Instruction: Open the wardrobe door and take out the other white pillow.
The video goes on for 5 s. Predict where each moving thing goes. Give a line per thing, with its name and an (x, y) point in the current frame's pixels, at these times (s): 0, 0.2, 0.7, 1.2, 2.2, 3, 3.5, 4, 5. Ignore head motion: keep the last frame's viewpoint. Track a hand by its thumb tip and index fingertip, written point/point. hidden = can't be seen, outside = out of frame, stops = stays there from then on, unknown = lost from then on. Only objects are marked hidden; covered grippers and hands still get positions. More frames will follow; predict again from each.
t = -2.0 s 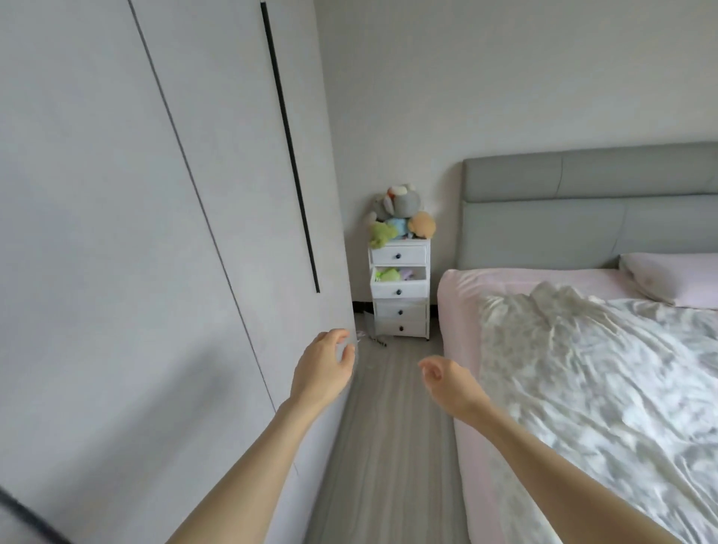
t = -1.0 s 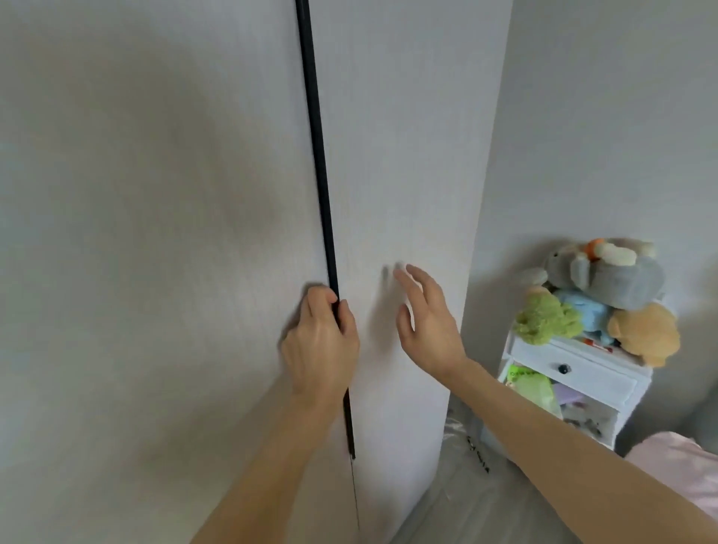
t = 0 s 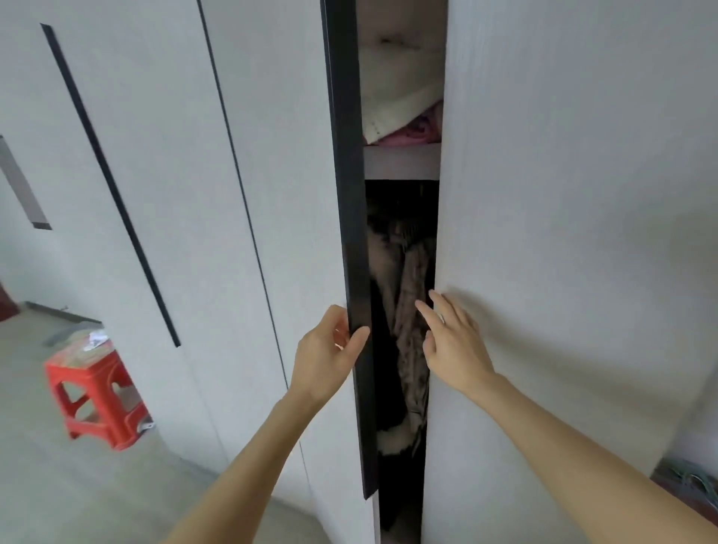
wardrobe door with long black handle: (305, 258) (250, 293) (107, 314) outside stops
plain light grey wardrobe door: (572, 269) (572, 269) (572, 269) (572, 269) (573, 249) outside outside outside outside
white pillow with strawberry patch: hidden (329, 20) (329, 20) (329, 20) (329, 20) (329, 20) (329, 20) (329, 20) outside
left hand: (365, 325)/(351, 336) (291, 345)/(277, 362) (78, 375)/(66, 352) (192, 347)/(177, 315) (404, 294)/(410, 272) outside outside (471, 105)/(487, 76) outside
right hand: (429, 331)/(420, 298) (357, 345)/(346, 315) (187, 380)/(152, 348) (285, 329)/(268, 315) (443, 284)/(448, 272) outside outside (569, 166)/(566, 134) outside

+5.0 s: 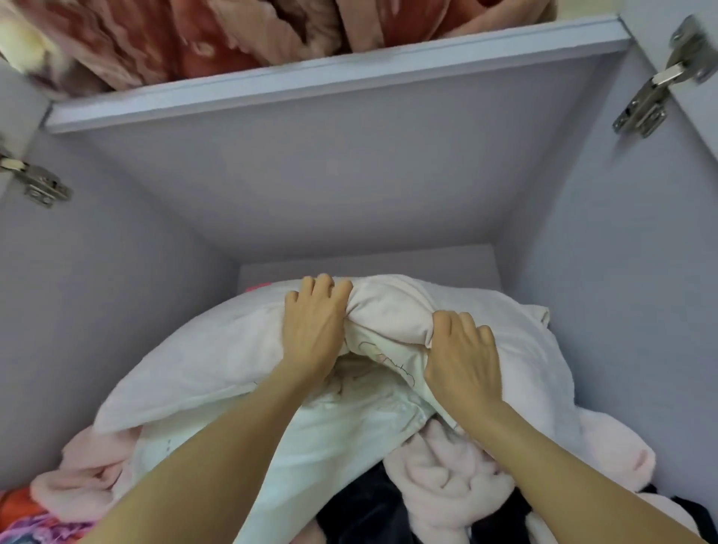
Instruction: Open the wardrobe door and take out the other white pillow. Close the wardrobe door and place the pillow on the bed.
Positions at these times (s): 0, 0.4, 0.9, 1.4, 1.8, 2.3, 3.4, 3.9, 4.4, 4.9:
wardrobe door with long black handle: (17, 123) (17, 123) (17, 123) (17, 123) (17, 123) (17, 123) (17, 123) hidden outside outside
white pillow with strawberry patch: (359, 320) (199, 273) hidden hidden hidden hidden hidden hidden hidden hidden
left hand: (320, 311)/(336, 295) (102, 303)/(141, 248) unknown
right hand: (444, 364)/(436, 347) (387, 343)/(371, 319) unknown

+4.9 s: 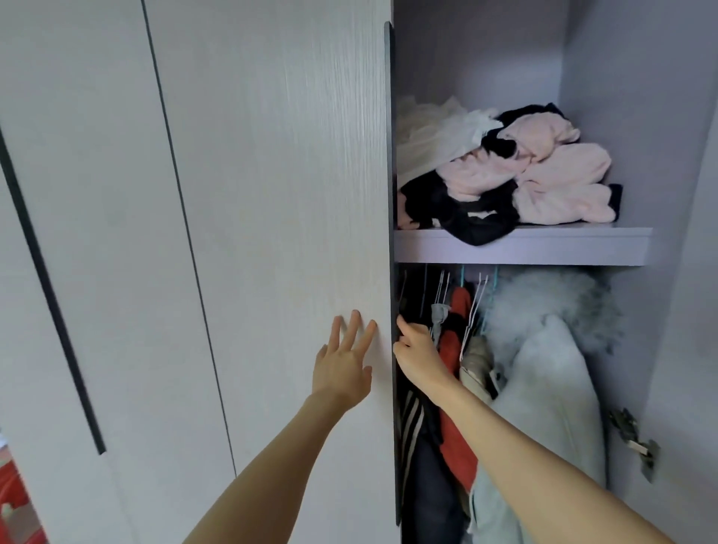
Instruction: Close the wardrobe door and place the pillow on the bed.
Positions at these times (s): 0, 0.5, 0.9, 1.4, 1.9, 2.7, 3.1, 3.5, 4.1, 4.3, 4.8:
wardrobe door with long black handle: (294, 280) (279, 295) (362, 393) (362, 393) (362, 393) (280, 286) (279, 277) stops
plain light grey wardrobe door: (690, 381) (690, 381) (690, 381) outside (550, 411) (503, 313) (511, 299) (511, 299) (511, 299) (511, 299) hidden
left hand: (366, 361)/(370, 317) (386, 372)/(392, 333) (647, 531)/(692, 501) outside (496, 439)/(517, 370) (384, 323)/(395, 303) (388, 317)/(394, 312) (395, 320)/(386, 290) (339, 389)/(337, 358) (286, 452)/(284, 430) outside
right hand: (395, 340)/(397, 311) (433, 371)/(423, 344) outside unknown

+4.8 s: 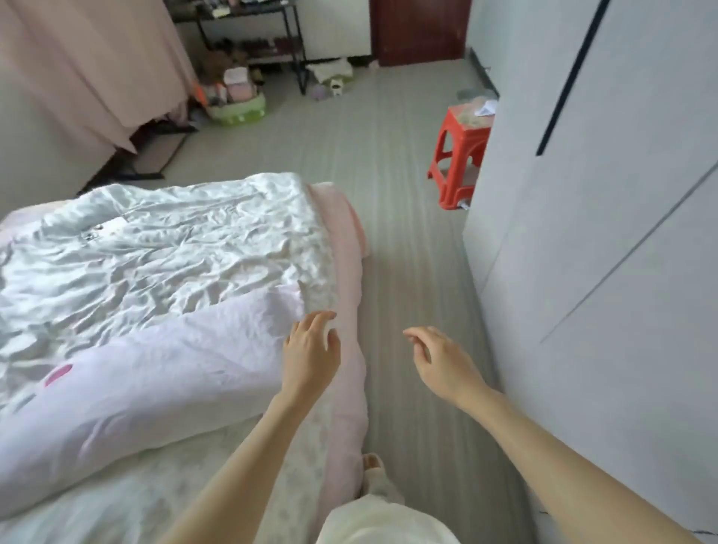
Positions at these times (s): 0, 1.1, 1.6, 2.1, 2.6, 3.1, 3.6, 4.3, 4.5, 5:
white pillow with strawberry patch: (140, 387) (155, 368) (148, 367) (15, 376) outside outside outside outside outside outside
left hand: (329, 329)/(333, 311) (113, 366)/(72, 387) (95, 398)/(96, 390) outside unknown
right hand: (416, 342)/(404, 331) (171, 330)/(187, 313) (174, 322)/(178, 320) (47, 302)/(42, 297) outside unknown

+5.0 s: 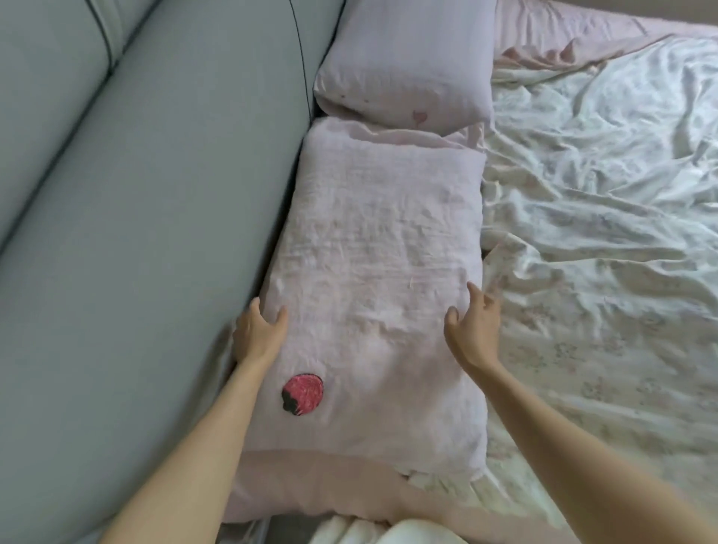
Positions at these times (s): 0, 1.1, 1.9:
white pillow with strawberry patch: (376, 297) (358, 296) (358, 334)
left hand: (283, 306)/(252, 298) (270, 382)/(227, 365) (331, 416)/(305, 372)
right hand: (454, 306)/(470, 281) (405, 416)/(446, 396) (394, 449)/(395, 400)

